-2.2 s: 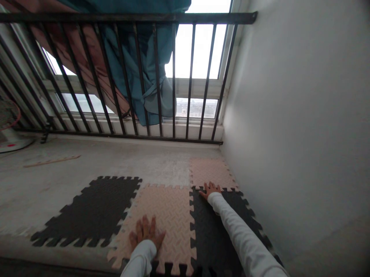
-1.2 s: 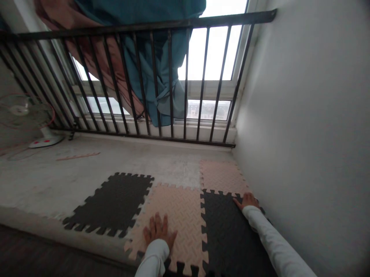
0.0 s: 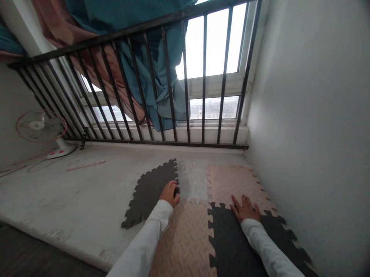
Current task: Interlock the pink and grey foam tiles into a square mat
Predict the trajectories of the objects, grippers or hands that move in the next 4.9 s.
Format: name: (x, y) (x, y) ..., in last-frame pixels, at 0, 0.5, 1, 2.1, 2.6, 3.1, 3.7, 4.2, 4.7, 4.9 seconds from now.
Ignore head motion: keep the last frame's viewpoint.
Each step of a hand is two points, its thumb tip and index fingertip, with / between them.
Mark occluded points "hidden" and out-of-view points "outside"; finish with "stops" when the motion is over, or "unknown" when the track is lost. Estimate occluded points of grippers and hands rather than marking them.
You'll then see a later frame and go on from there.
grey foam tile: (151, 192) (183, 183) (185, 181) stops
left hand: (175, 196)/(178, 188) (207, 198)/(210, 190) (209, 202)/(213, 192) (216, 200)/(215, 189) (214, 198)/(215, 190) (211, 207)/(213, 200) (206, 214)/(199, 200) (181, 203)/(173, 195) (192, 192)/(184, 184) (212, 188)/(208, 179)

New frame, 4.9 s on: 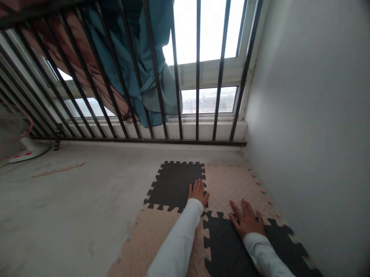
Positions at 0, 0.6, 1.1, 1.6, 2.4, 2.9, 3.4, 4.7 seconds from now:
pink foam tile: (156, 240) (156, 240) (156, 240) (156, 240) (156, 240) (156, 240) (156, 240) (161, 272)
left hand: (208, 192)/(203, 181) (209, 178)/(205, 175) (210, 174)/(205, 165) (214, 183)/(208, 174) outside/(208, 265) outside outside outside
right hand: (230, 214)/(231, 202) (229, 215)/(231, 202) (229, 215)/(231, 203) (229, 215)/(231, 203) (226, 232)/(229, 217) outside outside outside

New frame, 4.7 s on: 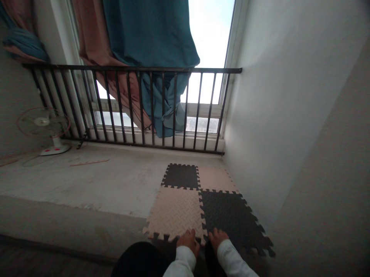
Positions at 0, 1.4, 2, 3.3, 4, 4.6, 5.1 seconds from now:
grey foam tile: (181, 176) (181, 176) (181, 176) (181, 176) (181, 176) (196, 181) (196, 179)
pink foam tile: (176, 212) (175, 207) (176, 214) (119, 173) (176, 178) stops
left hand: (195, 244)/(194, 232) (189, 227)/(191, 224) (190, 239)/(191, 234) (126, 198)/(123, 192) (188, 190)/(188, 189) (190, 192)/(189, 189) (192, 185)/(191, 184)
right hand: (213, 237)/(210, 236) (213, 238)/(210, 236) (210, 200)/(204, 191) (207, 197)/(206, 188) (220, 201)/(222, 195) stops

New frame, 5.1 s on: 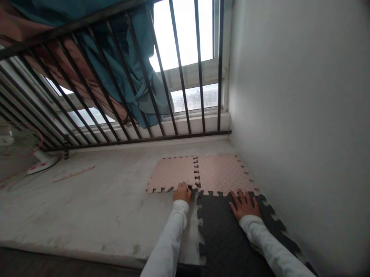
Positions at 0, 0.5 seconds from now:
grey foam tile: (195, 175) (121, 173)
left hand: (187, 189)/(186, 187) (90, 176)/(89, 179)

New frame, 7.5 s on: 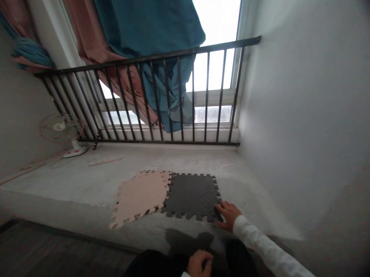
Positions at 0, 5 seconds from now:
grey foam tile: (193, 195) (243, 203)
left hand: (210, 260)/(215, 261) (212, 221)/(211, 217)
right hand: (219, 221)/(215, 206) (260, 222)/(254, 205)

